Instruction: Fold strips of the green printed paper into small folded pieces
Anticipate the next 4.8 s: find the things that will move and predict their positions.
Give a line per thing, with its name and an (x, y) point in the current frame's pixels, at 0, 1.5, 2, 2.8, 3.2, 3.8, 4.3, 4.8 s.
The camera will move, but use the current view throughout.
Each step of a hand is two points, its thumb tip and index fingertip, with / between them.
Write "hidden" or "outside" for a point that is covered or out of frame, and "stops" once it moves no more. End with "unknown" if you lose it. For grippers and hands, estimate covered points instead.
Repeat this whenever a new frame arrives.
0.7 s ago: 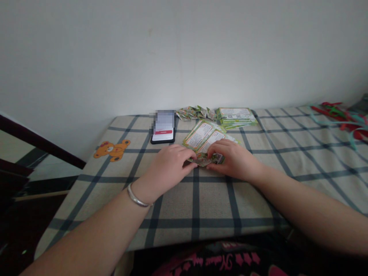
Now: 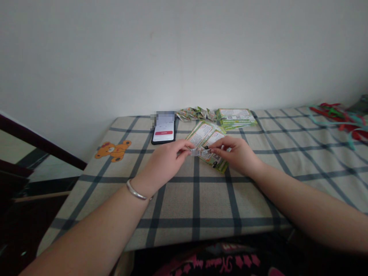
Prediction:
small folded green printed paper piece: (200, 153) (210, 114) stops
green and white printed paper sheet: (209, 143) (209, 143) (209, 143) (209, 143) (210, 146) (210, 148) (208, 156) (207, 161)
left hand: (189, 152)/(194, 147) (195, 164)/(200, 154) (195, 164)/(200, 150) (193, 164)/(197, 150) (195, 167)/(199, 156) (196, 167)/(202, 157) (197, 172)/(204, 157) (200, 182)/(205, 155)
right hand: (211, 150)/(208, 151) (208, 117)/(207, 109) (214, 155)/(207, 144) (223, 169)/(207, 155) (219, 160)/(216, 144) (219, 151)/(219, 130) (216, 153)/(213, 134) (214, 155)/(209, 139)

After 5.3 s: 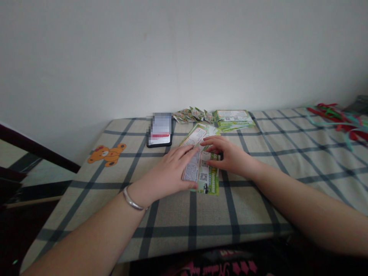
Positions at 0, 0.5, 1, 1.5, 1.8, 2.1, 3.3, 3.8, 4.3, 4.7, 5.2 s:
green and white printed paper sheet: (201, 169) (198, 166) (195, 153) (197, 147) (196, 155) (198, 158) (197, 158) (195, 158) (196, 158) (198, 159) (200, 159)
left hand: (197, 186)/(199, 149) (192, 165)/(196, 154) (188, 154)/(188, 144) (188, 155)/(190, 144) (192, 163)/(194, 154) (191, 166)/(194, 155) (188, 151)/(188, 149) (186, 154)/(187, 147) (187, 154)/(189, 143) (187, 153)/(189, 145) (187, 152)/(188, 148)
right hand: (208, 162)/(200, 147) (207, 163)/(199, 148) (209, 150)/(209, 137) (210, 152)/(210, 135) (208, 159)/(202, 149) (211, 158)/(204, 154) (209, 164)/(202, 159) (208, 158)/(204, 151) (208, 154)/(210, 151) (209, 150)/(212, 150) (209, 148)/(213, 147)

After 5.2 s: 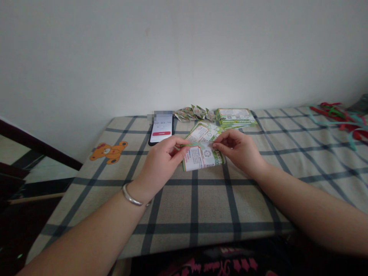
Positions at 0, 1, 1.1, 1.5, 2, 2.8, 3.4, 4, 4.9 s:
right hand: (211, 145)/(216, 145) (212, 142)/(216, 140) (211, 143)/(214, 138) (211, 145)/(211, 139) (209, 145)/(211, 144) (210, 144)/(212, 140) (211, 144)/(209, 136) (208, 147)/(209, 140) (208, 150)/(207, 147)

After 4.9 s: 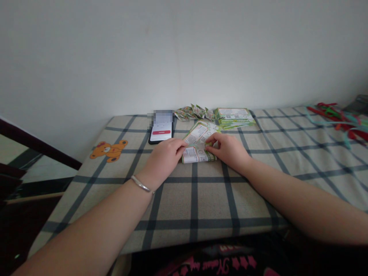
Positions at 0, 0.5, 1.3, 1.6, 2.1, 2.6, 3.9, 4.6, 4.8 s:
left hand: (184, 149)/(187, 147) (185, 150)/(186, 149) (185, 151)/(189, 152) (184, 152)/(190, 153) (190, 155)/(187, 155) (194, 159)/(187, 156) (188, 165)/(189, 151) (183, 164)/(188, 154) (183, 164)/(187, 155)
right hand: (207, 148)/(207, 145) (206, 148)/(205, 145) (205, 149)/(201, 151) (204, 152)/(202, 152) (200, 155)/(202, 154) (198, 159)/(202, 153) (200, 162)/(204, 150) (208, 162)/(207, 152) (210, 161)/(209, 152)

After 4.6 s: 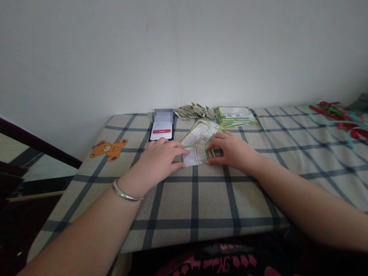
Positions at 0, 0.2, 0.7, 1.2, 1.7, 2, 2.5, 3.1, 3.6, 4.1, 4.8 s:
green and white printed paper sheet: (197, 156) (197, 156) (198, 156) (198, 160) (198, 157) (198, 154) (200, 154) (201, 154) (200, 153) (200, 149) (201, 147)
left hand: (184, 164)/(189, 153) (183, 163)/(188, 154) (188, 165)/(190, 158) (194, 163)/(195, 159) (195, 162)/(193, 162) (195, 157)/(192, 160) (197, 157)/(195, 159) (196, 155)/(195, 160) (194, 153)/(194, 157) (190, 149)/(192, 154) (186, 147)/(188, 150)
right hand: (209, 162)/(208, 151) (210, 161)/(210, 151) (210, 162)/(210, 152) (204, 163)/(201, 160) (204, 161)/(204, 162) (203, 158)/(202, 158) (204, 156)/(203, 158) (205, 157)/(204, 159) (208, 155)/(207, 157) (213, 151)/(212, 152) unknown

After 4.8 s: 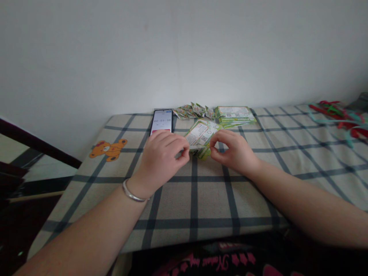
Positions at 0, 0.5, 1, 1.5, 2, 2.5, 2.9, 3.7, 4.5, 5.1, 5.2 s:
left hand: (185, 147)/(187, 150) (183, 146)/(186, 149) (189, 149)/(190, 153) (191, 154)/(192, 158) (188, 152)/(189, 156) (185, 149)/(186, 153) (182, 147)/(184, 151) (188, 152)/(190, 149) (182, 152)/(186, 154) (185, 153)/(186, 150) (186, 154)/(188, 150)

